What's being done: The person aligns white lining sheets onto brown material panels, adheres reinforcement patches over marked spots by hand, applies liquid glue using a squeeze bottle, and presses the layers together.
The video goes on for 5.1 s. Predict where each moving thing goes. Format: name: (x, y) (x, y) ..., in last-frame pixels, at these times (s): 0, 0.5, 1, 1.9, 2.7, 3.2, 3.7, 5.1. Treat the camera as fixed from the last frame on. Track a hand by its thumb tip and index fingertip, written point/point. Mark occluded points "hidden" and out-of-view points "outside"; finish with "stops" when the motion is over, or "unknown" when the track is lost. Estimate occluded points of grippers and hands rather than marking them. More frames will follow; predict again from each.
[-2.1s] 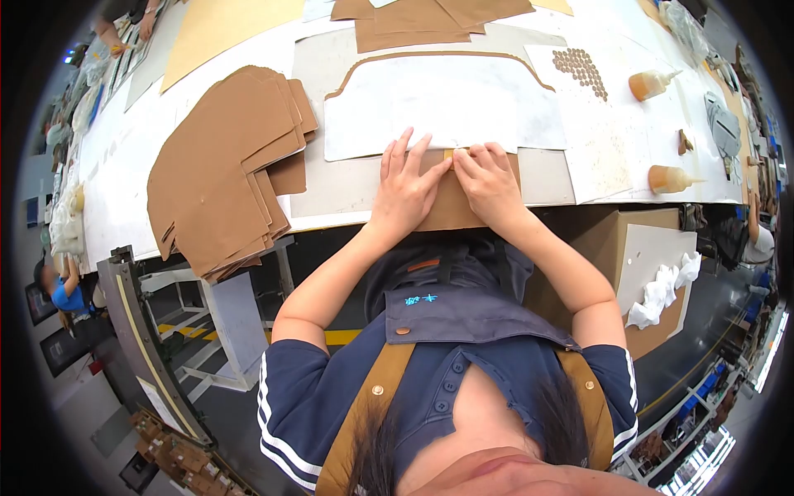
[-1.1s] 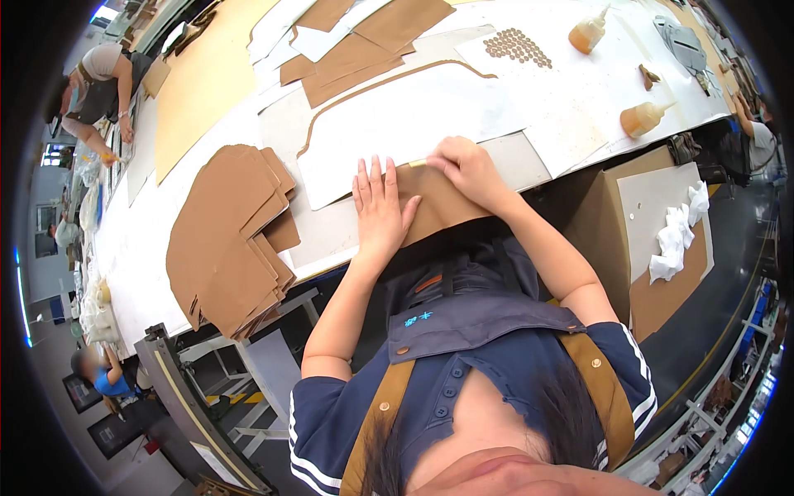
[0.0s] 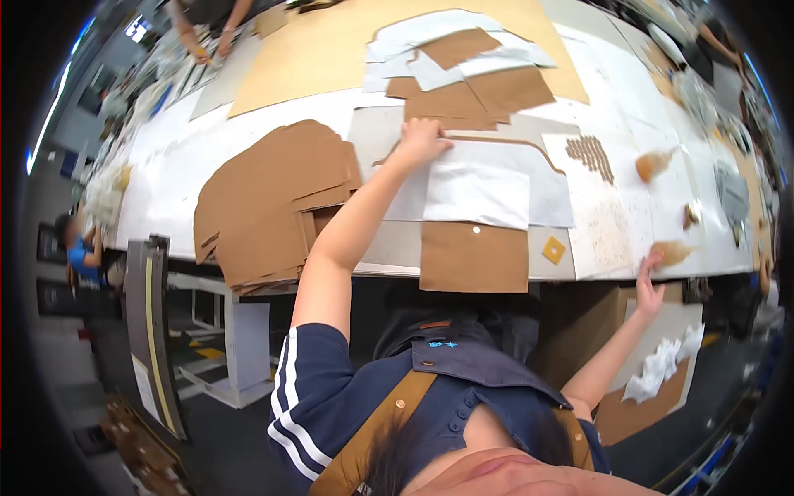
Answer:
brown panel with white lining: (475, 205) (465, 173) (466, 176) (458, 175) (456, 175) (456, 174) (458, 176) (467, 183)
glue squeeze bottle: (670, 253) (675, 248) (629, 195) (455, 166) (447, 166) (447, 170) (448, 193) (565, 193)
left hand: (450, 145)/(439, 136) (429, 132)/(412, 124) (429, 165)/(421, 161) (424, 163)/(416, 160) (425, 164)/(417, 159) (424, 164)/(417, 159) (425, 164)/(417, 160) (434, 171)/(440, 161)
right hand: (663, 284)/(651, 254) (670, 257)/(654, 237) (647, 213)/(645, 186) (474, 168)/(488, 145) (467, 166)/(480, 143) (467, 169)/(478, 145) (465, 193)/(475, 167) (575, 189)/(587, 170)

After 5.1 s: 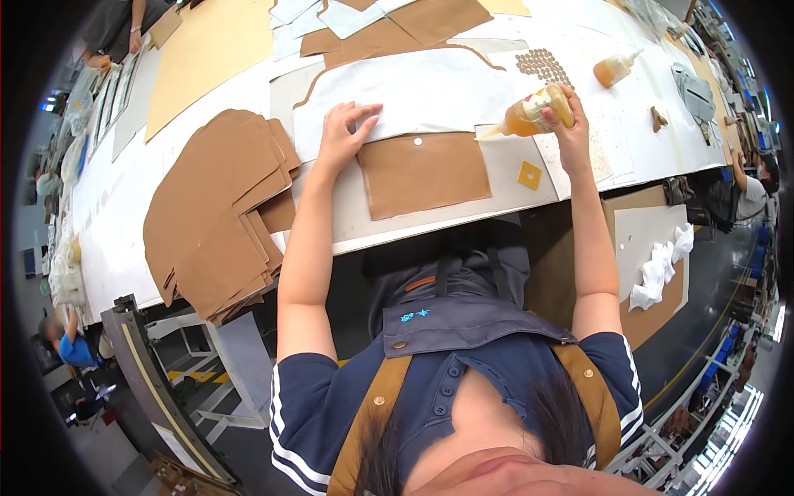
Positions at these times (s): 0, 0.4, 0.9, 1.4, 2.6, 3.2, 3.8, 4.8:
glue squeeze bottle: (535, 114) (541, 136) (568, 189) (540, 233) (447, 224) (651, 159) stops
left hand: (375, 121)/(379, 108) (374, 120)/(379, 109) (374, 120)/(378, 108) (374, 119)/(380, 107) (373, 120)/(378, 108) (365, 120)/(362, 87) (363, 87)/(363, 81) (350, 87)/(361, 86)
right hand: (542, 107)/(549, 85) (549, 129)/(551, 104) (589, 188)/(581, 168) (536, 241)/(568, 230) (463, 235)/(481, 194) (663, 172)/(649, 148) (636, 145)/(631, 127) (386, 84)/(386, 64)

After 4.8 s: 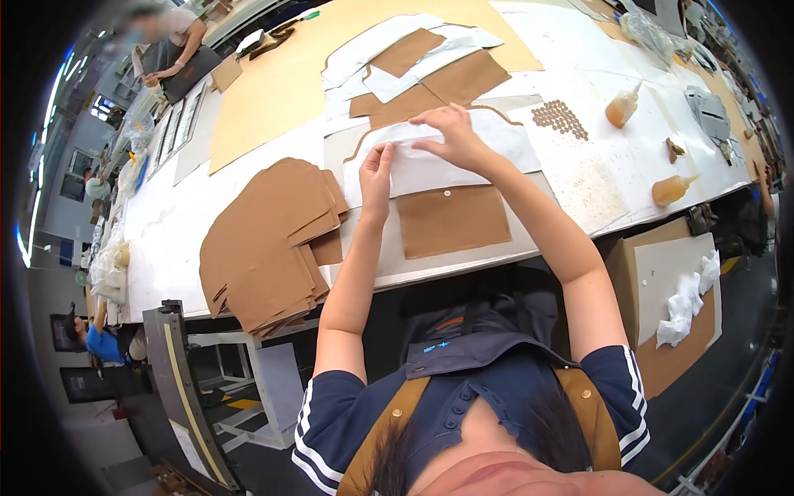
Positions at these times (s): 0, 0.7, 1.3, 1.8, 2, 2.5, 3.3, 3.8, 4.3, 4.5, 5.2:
left hand: (388, 146)/(398, 146) (389, 152)/(395, 152) (384, 142)/(390, 142) (391, 206)/(388, 201) (398, 246)/(399, 242) (401, 258)/(405, 254) (448, 290)/(442, 240) (489, 229)/(479, 189) (530, 278)/(524, 229) (492, 223)/(484, 187) (486, 284)/(470, 237)
right hand: (417, 144)/(416, 127) (414, 147)/(422, 147) (472, 135)/(476, 132) (509, 198)/(510, 195) (512, 230)/(509, 228) (512, 241)/(505, 235) (503, 254)/(498, 237) (529, 245)/(527, 235) (550, 245)/(546, 240) (550, 243)/(545, 240) (515, 214)/(517, 198)

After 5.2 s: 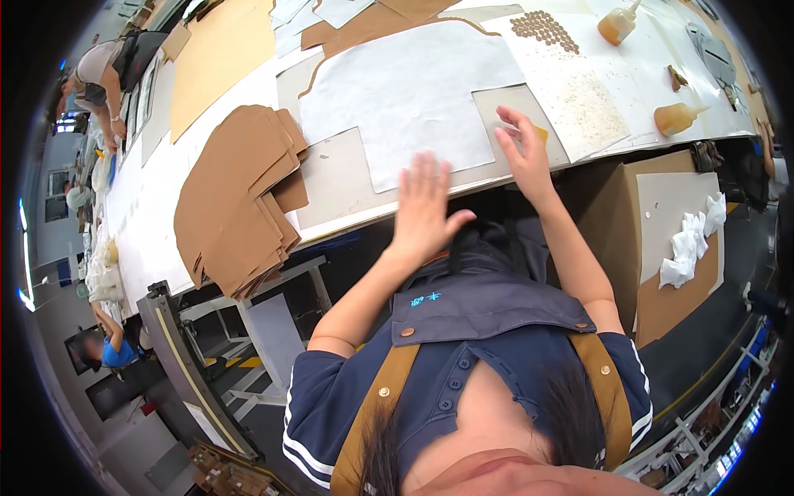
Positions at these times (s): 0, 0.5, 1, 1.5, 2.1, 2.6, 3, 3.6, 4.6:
brown panel with white lining: (416, 102) (411, 94) (423, 42) (414, 109) (409, 118) stops
left hand: (468, 213)/(444, 161) (438, 188)/(409, 145) (427, 159)/(431, 147) (450, 199)/(468, 206) (403, 161)/(411, 138) (406, 162)/(416, 138) (405, 163)/(412, 137) (411, 168)/(413, 139) (402, 156)/(414, 137)
right hand: (495, 132)/(497, 114) (461, 111)/(474, 87) (338, 159)/(305, 115) (412, 150)/(407, 140) (435, 143)/(426, 135) (440, 143)/(427, 138) (440, 146)/(429, 139) (436, 136)/(421, 132) (440, 146)/(426, 139)

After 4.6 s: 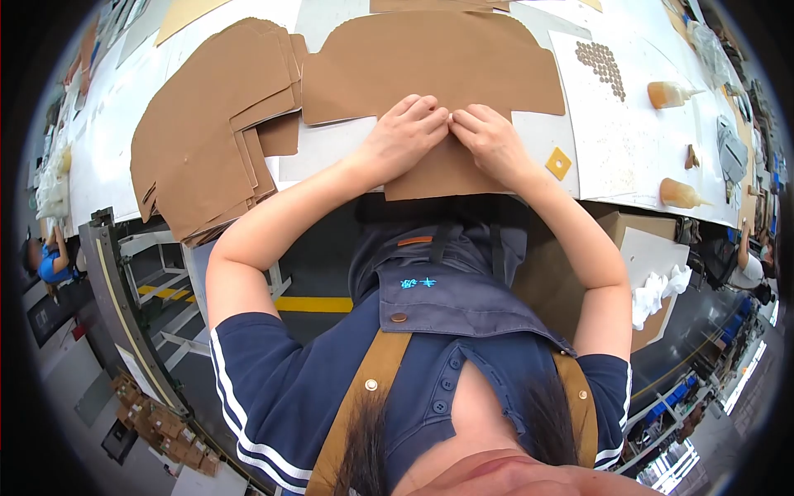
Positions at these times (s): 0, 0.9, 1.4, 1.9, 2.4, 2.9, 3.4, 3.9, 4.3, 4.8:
left hand: (424, 134)/(447, 119) (417, 135)/(442, 117) (429, 148)/(443, 119) (425, 146)/(443, 118) (426, 149)/(444, 122) (426, 143)/(440, 118) (424, 139)/(440, 115) (365, 145)/(359, 118) (352, 109)/(365, 101) (340, 56)/(360, 81)
right hand: (469, 137)/(458, 126) (452, 140)/(450, 124) (466, 141)/(456, 122) (457, 142)/(452, 126) (462, 126)/(452, 116) (470, 128)/(459, 119) (468, 131)/(457, 118) (460, 139)/(459, 136) (457, 130)/(451, 125) (522, 142)/(519, 132)

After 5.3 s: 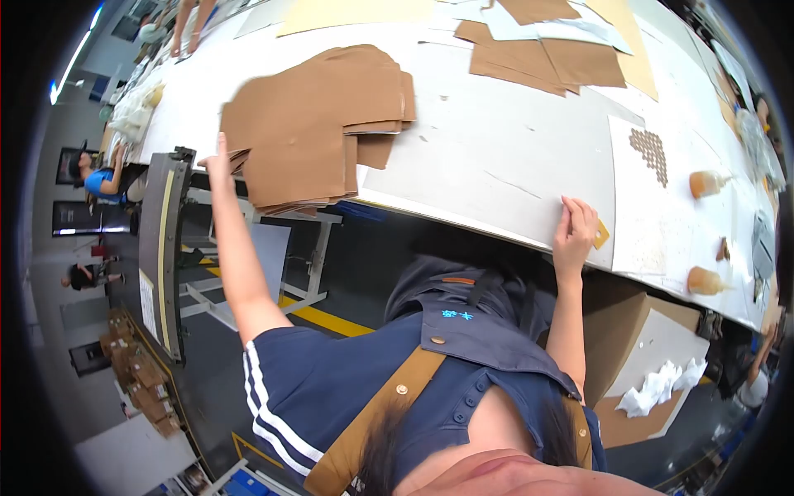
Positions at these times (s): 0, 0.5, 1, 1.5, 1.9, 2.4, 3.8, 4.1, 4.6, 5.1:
brown panel with white lining: (540, 15) (540, 15) (540, 15) (546, 13) outside (565, 149) (532, 157) stops
yellow square template with hole: (600, 234) (600, 234) (600, 234) (600, 234) (600, 234) hidden (536, 195) (526, 178) stops
left hand: (225, 130)/(217, 144) (454, 161)/(436, 125) (554, 62)/(542, 38) (535, 28)/(519, 17) outside (488, 175)/(496, 179) (507, 198)/(520, 162) (508, 195)/(521, 171) stops
right hand: (567, 210)/(565, 199) (564, 211)/(563, 199) (563, 216)/(566, 202) (562, 220)/(568, 204) (561, 220)/(567, 205) (575, 239)/(595, 222) (537, 210)/(543, 193) (527, 192)/(542, 162) stops

